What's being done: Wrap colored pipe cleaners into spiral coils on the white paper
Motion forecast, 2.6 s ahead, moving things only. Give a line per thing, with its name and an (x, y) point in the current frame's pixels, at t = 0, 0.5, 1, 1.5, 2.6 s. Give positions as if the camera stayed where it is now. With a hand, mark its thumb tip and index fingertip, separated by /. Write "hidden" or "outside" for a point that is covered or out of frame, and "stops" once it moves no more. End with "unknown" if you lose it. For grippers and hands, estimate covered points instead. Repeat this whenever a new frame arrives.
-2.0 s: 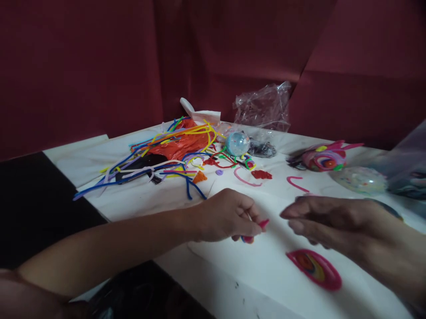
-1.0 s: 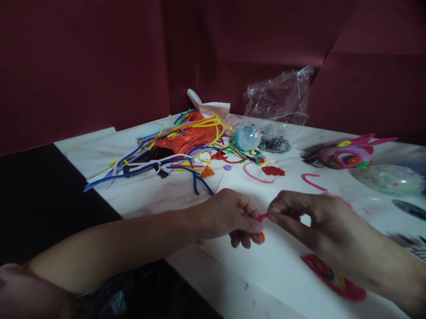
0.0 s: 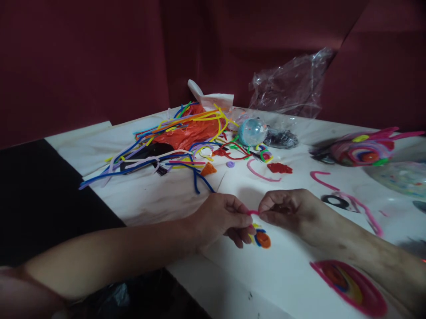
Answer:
short pink pipe cleaner: (252, 213) (245, 222) (247, 223) stops
left hand: (256, 219)/(247, 218) (238, 221)/(244, 218) (246, 228)/(247, 225) (247, 230)/(249, 223) (249, 236)/(246, 232)
right hand: (262, 214)/(262, 221) (254, 220)/(254, 225) (251, 222)/(248, 225) (255, 218)/(252, 223) (260, 220)/(255, 224)

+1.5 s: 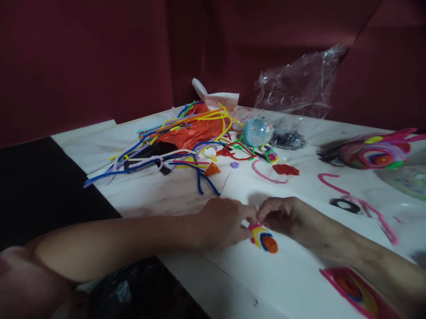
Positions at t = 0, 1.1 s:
left hand: (253, 233)/(254, 226) (254, 239)/(251, 235)

